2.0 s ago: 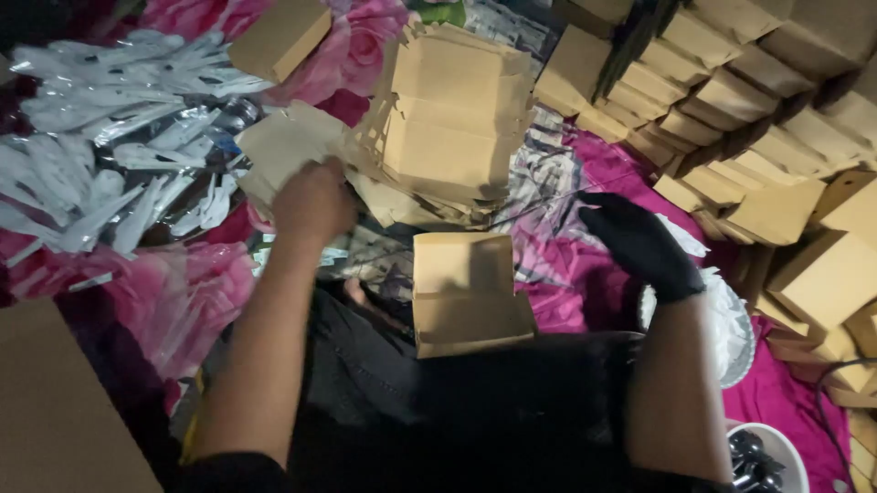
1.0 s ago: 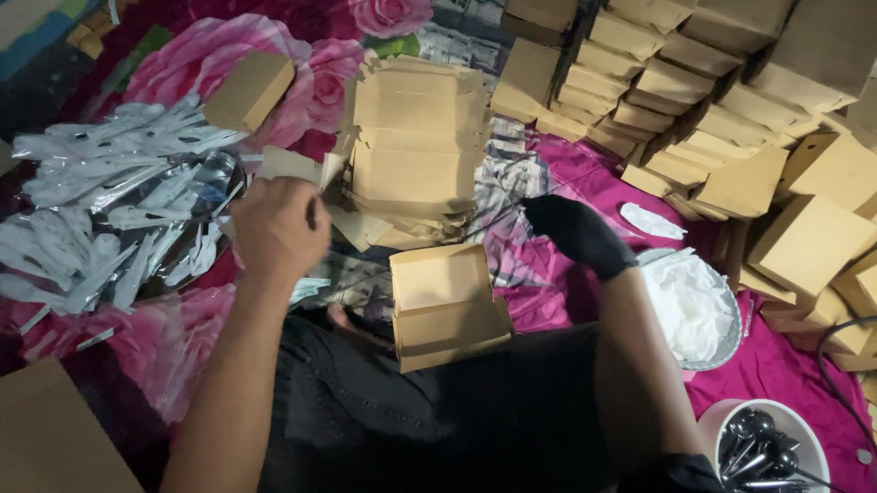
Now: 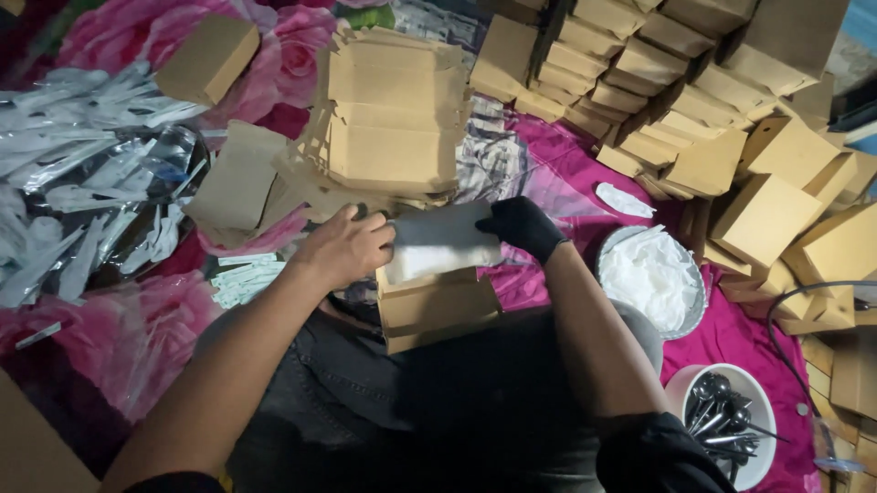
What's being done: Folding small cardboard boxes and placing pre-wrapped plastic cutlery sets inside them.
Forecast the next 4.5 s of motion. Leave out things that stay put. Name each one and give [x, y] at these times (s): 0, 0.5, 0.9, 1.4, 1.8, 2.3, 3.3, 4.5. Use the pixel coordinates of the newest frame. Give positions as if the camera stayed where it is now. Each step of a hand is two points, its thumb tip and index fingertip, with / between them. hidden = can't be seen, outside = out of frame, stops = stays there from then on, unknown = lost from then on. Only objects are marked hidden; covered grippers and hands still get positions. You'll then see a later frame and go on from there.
greaseproof paper liner sheet: [441, 241] [432, 251] [431, 255] [430, 255] [430, 256] [430, 258] [432, 256] [425, 260]
left hand: [389, 244]/[369, 255] [379, 250]/[374, 262] [381, 254]/[376, 264] [381, 257]/[373, 268] [383, 258]/[374, 267] [378, 258]/[369, 269] [371, 239]/[362, 240] [389, 280]/[380, 288]
right hand: [490, 230]/[493, 228] [465, 243]/[475, 232] [462, 250]/[476, 210] [466, 248]/[473, 220] [465, 250]/[477, 231] [466, 252]/[477, 235] [462, 263]/[478, 253] [456, 251]/[453, 243]

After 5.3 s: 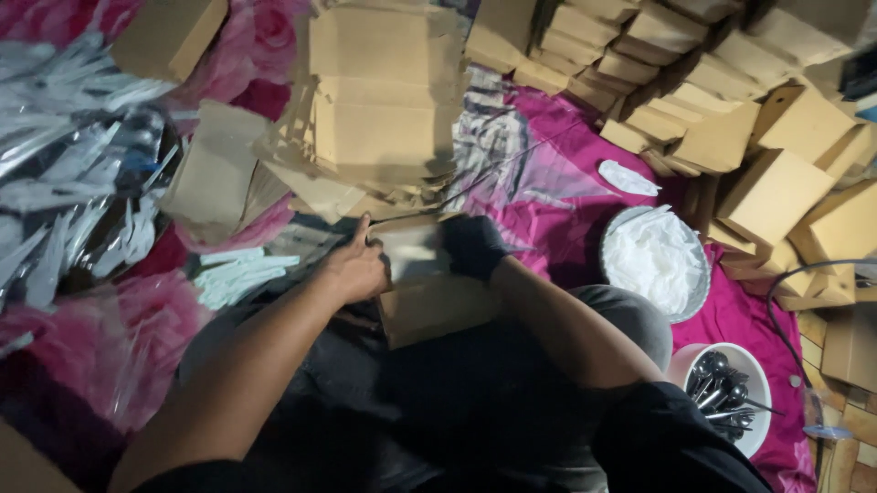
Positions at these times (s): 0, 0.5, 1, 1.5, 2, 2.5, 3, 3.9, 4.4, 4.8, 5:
greaseproof paper liner sheet: [415, 253] [419, 250] [422, 251] [422, 251] [426, 254] [426, 252] [426, 242] [407, 295] stops
open brown cardboard box: [433, 281] [434, 279] [433, 278] [434, 279] [435, 282] [434, 279] [432, 267] [417, 325] stops
left hand: [371, 274]/[365, 275] [370, 275]/[376, 275] [375, 267]/[381, 263] [375, 275]/[378, 274] [372, 271]/[379, 273] [371, 273]/[373, 272] [377, 265]/[380, 255] [291, 357]/[258, 353] [317, 398]/[311, 367] [324, 395]/[316, 364] [323, 387]/[313, 360]
right hand: [454, 256]/[454, 242] [455, 245]/[461, 246] [459, 241]/[465, 232] [458, 247]/[467, 229] [459, 241]/[467, 231] [464, 241]/[469, 233] [492, 214]/[486, 199] [619, 476]/[642, 432] [676, 318]/[683, 308] [669, 250]/[681, 238] [621, 210]/[631, 195]

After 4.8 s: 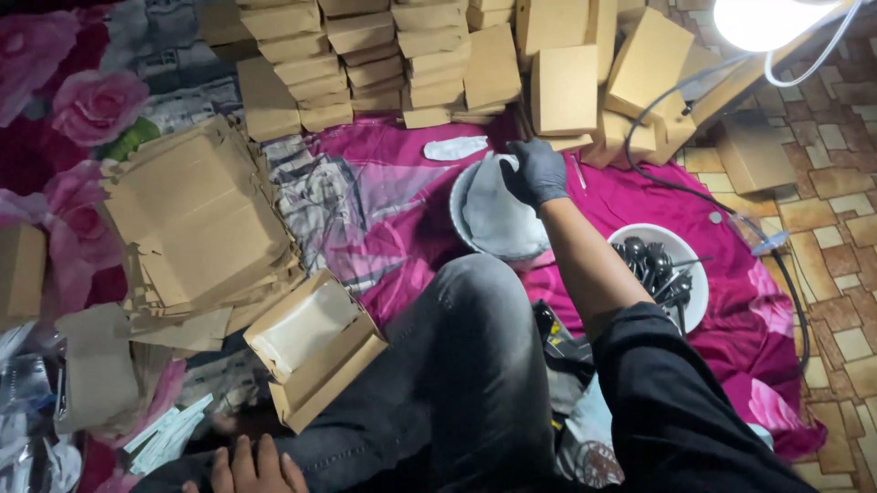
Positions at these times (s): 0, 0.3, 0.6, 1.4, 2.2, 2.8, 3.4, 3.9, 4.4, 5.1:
white tissue napkin: [455, 147] [455, 147] [444, 151] [493, 467] [500, 421] [516, 418] [517, 403] [502, 381] [494, 365] [489, 356]
left hand: [291, 460]/[267, 440] [293, 454]/[270, 437] [294, 444]/[274, 433] [478, 456]/[474, 419] [499, 433]/[490, 388] [498, 416]/[486, 396] [478, 398]/[466, 401] [448, 378]/[432, 359] [443, 372]/[429, 357] [436, 382]/[445, 354]
right hand: [507, 165]/[510, 149] [463, 156]/[463, 138] [459, 156]/[461, 153] [502, 445]/[495, 432] [507, 398]/[502, 354] [524, 384]/[521, 341] [524, 371]/[521, 334] [526, 349]/[526, 319] [531, 333]/[534, 304] [534, 307]/[536, 283]

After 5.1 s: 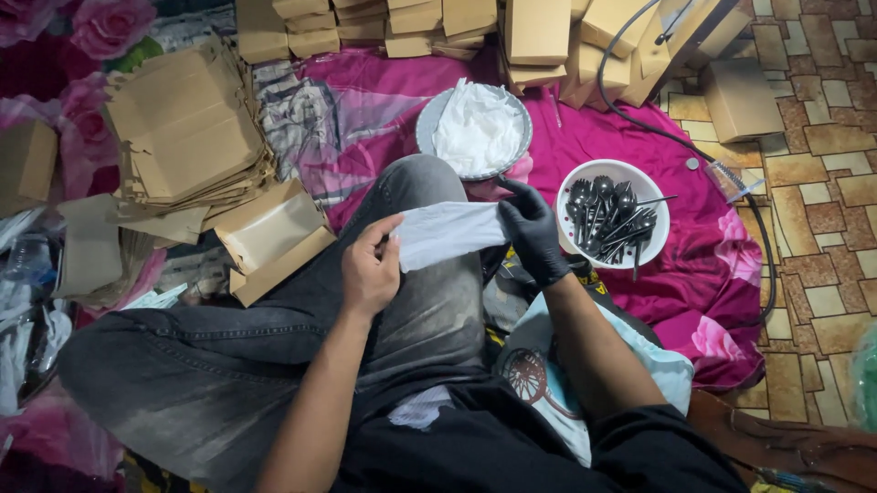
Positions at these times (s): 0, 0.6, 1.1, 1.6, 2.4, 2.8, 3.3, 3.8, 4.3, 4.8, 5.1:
white tissue napkin: [447, 233] [458, 233] [459, 231] [445, 231] [438, 231] [438, 228] [441, 228] [452, 226] stops
left hand: [393, 242]/[403, 220] [423, 240]/[431, 215] [434, 240]/[436, 212] [419, 242]/[421, 210] [412, 238]/[416, 207] [402, 240]/[404, 209] [395, 240]/[401, 210] [425, 246]/[426, 202] [429, 245]/[434, 197] [459, 240]/[440, 196] [446, 243]/[435, 198]
right hand: [502, 205]/[506, 184] [498, 216]/[510, 186] [451, 258]/[446, 217] [454, 258]/[459, 208] [449, 274]/[457, 215] [470, 245]/[470, 202] [485, 226]/[470, 213] [484, 225]/[471, 210] [482, 224]/[472, 206] [482, 223]/[476, 202] [478, 219]/[477, 209]

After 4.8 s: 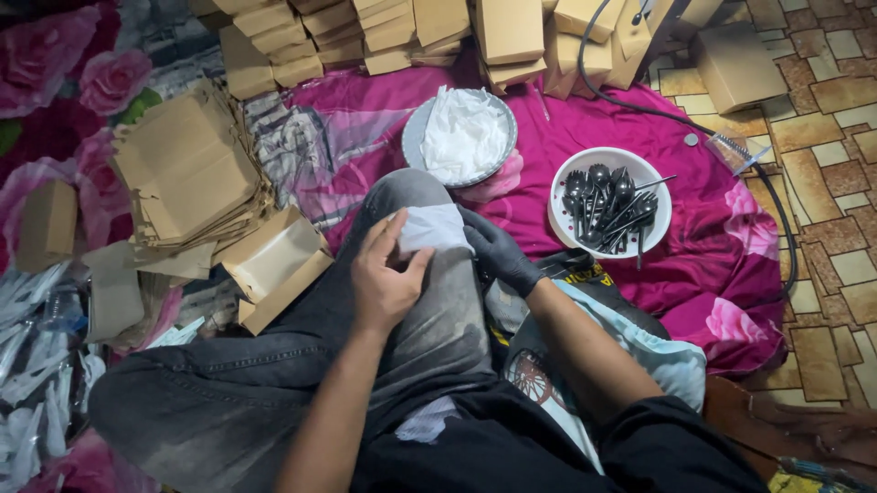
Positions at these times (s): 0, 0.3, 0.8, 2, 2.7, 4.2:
left hand: [430, 253]/[405, 213] [420, 257]/[402, 215] [416, 260]/[393, 223] [407, 277]/[386, 232] [418, 278]/[434, 237] [452, 286]/[407, 226]
right hand: [462, 230]/[455, 210] [461, 226]/[461, 215] [461, 230]/[466, 214] [463, 226]/[464, 211] [472, 245]/[460, 201] [512, 230]/[502, 182]

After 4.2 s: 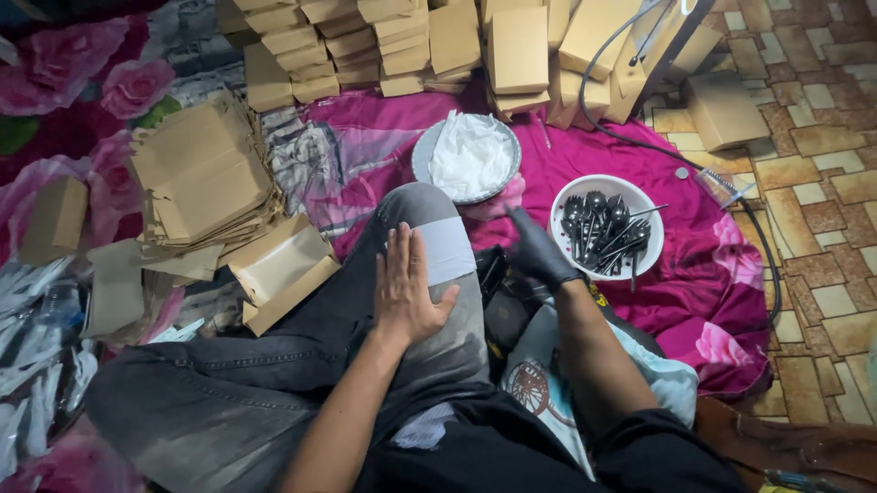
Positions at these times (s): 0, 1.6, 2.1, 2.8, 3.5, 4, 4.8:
black plastic spork: hidden hidden hidden hidden [603, 212] [569, 163] [502, 186]
left hand: [455, 292]/[416, 232] [439, 291]/[409, 232] [438, 288]/[402, 231] [437, 288]/[396, 235] stops
right hand: [511, 246]/[504, 201] [477, 230]/[455, 217] [459, 237]/[462, 213] [590, 210]/[599, 208] [596, 224]/[595, 224] [583, 177]/[579, 167] [510, 212]/[508, 193]

